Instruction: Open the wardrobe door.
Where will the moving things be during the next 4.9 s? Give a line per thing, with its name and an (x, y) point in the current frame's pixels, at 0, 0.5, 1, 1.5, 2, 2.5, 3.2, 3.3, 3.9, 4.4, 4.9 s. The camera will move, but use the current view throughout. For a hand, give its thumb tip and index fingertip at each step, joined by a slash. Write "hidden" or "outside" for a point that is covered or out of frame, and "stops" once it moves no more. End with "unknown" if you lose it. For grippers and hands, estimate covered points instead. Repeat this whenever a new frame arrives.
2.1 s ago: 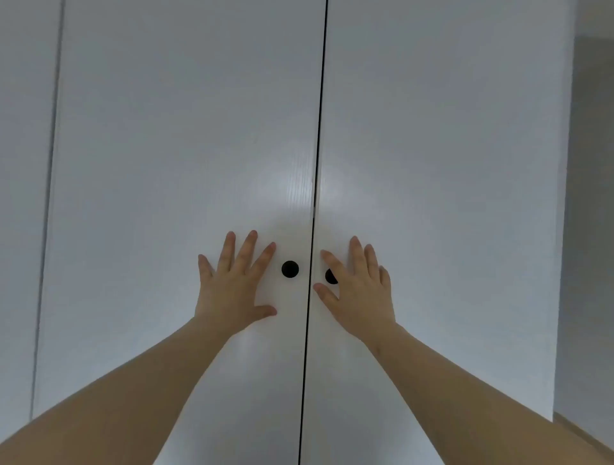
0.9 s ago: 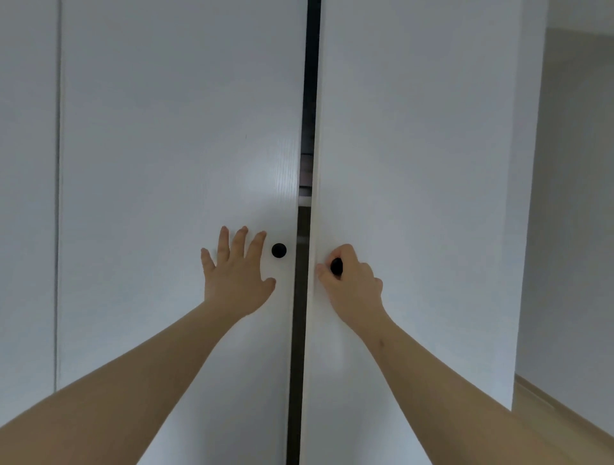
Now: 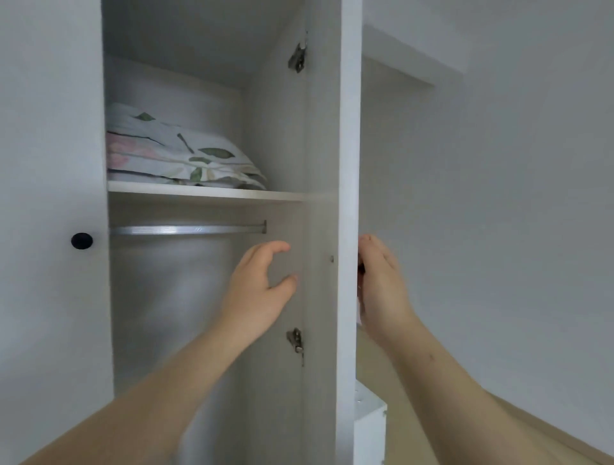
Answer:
white wardrobe door with black knob: (334, 230) (374, 231) (366, 235) (376, 219) (376, 219) (376, 219) (376, 219) hidden hidden hidden hidden
white wardrobe door with black knob: (50, 221) (50, 221) (50, 221) (50, 221) (50, 221) outside outside outside hidden hidden hidden
left hand: (292, 273)/(291, 243) (387, 283)/(385, 256) (397, 283)/(401, 258) (303, 243)/(308, 223) (106, 245)/(108, 225) (90, 249)/(87, 238) (23, 249)/outside outside unknown
right hand: (342, 238)/(354, 266) (450, 233)/(434, 241) (447, 248)/(431, 252) (379, 194)/(387, 202) (184, 246)/(186, 246) (171, 265)/(171, 262) (78, 269)/(75, 266) (41, 273)/(41, 272) outside unknown

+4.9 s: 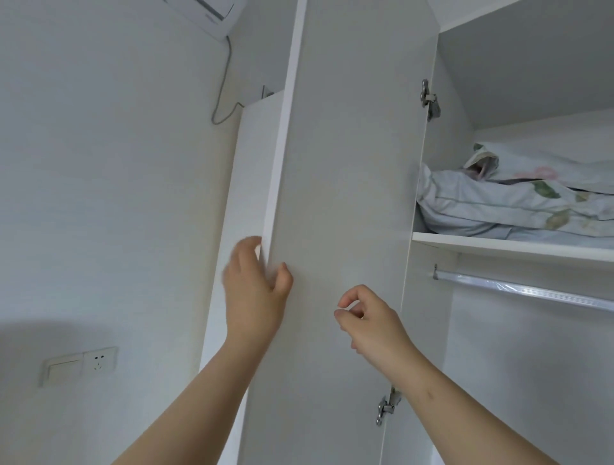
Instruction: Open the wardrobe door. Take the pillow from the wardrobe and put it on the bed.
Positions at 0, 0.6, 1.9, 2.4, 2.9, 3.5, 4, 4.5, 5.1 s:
white wardrobe door with black knob: (338, 249) (484, 154) stops
white floral pillow: (566, 173) (566, 173) (566, 173) (566, 173) outside outside outside outside outside
left hand: (278, 262)/(266, 248) (511, 285)/(504, 260) (597, 208)/(603, 198) (613, 209)/(610, 206) (596, 195)/(589, 182) outside outside/(613, 226) (582, 164)/(559, 145) (606, 138)/(585, 154)
right hand: (338, 311)/(339, 311) (557, 312)/(559, 311) outside outside outside outside outside outside outside

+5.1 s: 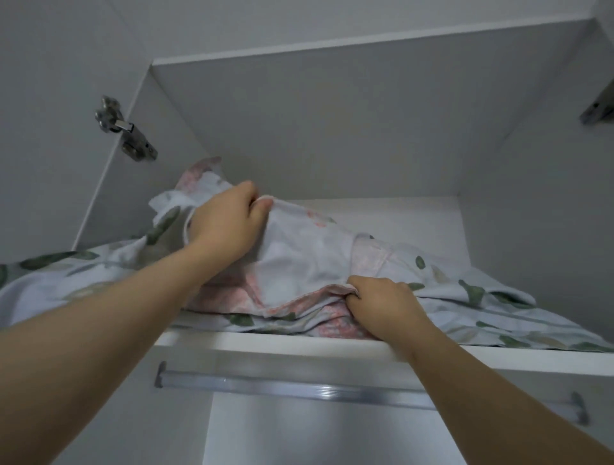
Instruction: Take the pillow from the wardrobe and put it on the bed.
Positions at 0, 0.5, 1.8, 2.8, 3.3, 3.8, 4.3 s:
white floral pillow: (302, 254) (267, 285) (249, 284) (249, 327) (235, 407) outside hidden
left hand: (268, 192)/(253, 208) (304, 259)/(276, 275) (289, 274)/(264, 271) (260, 259)/(219, 289) (224, 346)/(180, 354) outside unknown
right hand: (349, 285)/(348, 295) (381, 275)/(377, 271) (428, 219)/(456, 232) (376, 278)/(394, 264) (358, 353)/(381, 349) outside unknown

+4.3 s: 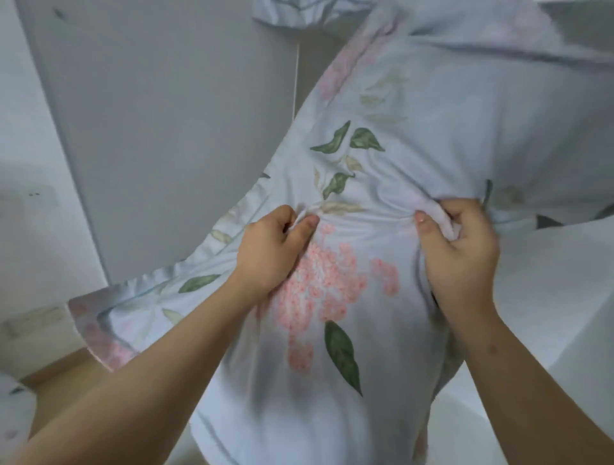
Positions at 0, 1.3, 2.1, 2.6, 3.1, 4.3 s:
white floral pillow: (360, 240) outside outside outside outside outside
left hand: (311, 210)/(285, 236) outside outside outside outside outside
right hand: (419, 209)/(427, 210) (53, 452)/(60, 459) outside outside outside outside

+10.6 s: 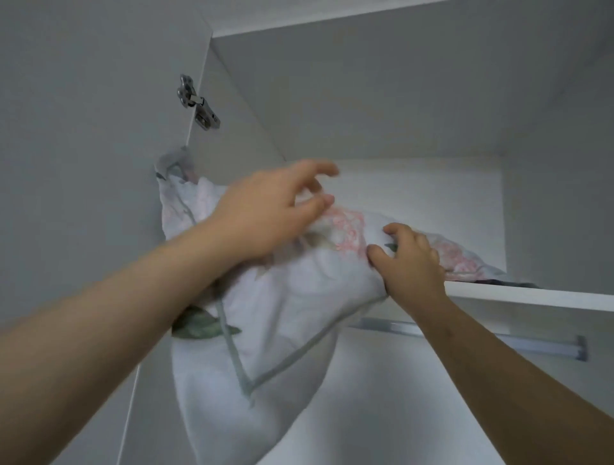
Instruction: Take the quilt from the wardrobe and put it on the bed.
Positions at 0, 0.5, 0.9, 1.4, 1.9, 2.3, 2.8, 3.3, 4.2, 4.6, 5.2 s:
white wardrobe door with black knob: (82, 235) (82, 235) (82, 235) (82, 235) (82, 235) (82, 235) (82, 235) (82, 235) (82, 235) (82, 235) outside
white floral pillow: (297, 273) (300, 281) (276, 324) (291, 341) (297, 354) (298, 367) (299, 389) outside outside outside outside
left hand: (337, 193)/(339, 168) (290, 233)/(271, 244) (300, 336)/(272, 336) (294, 252)/(254, 204) (269, 276)/(238, 219) (201, 297)/(191, 315) (231, 329)/(238, 323) outside unknown
right hand: (373, 245)/(384, 227) (379, 258)/(382, 240) (388, 202)/(394, 179) (324, 255)/(367, 212) (323, 266)/(346, 230) (321, 259)/(344, 247) (368, 273)/(393, 252) (234, 427)/(256, 352) outside unknown

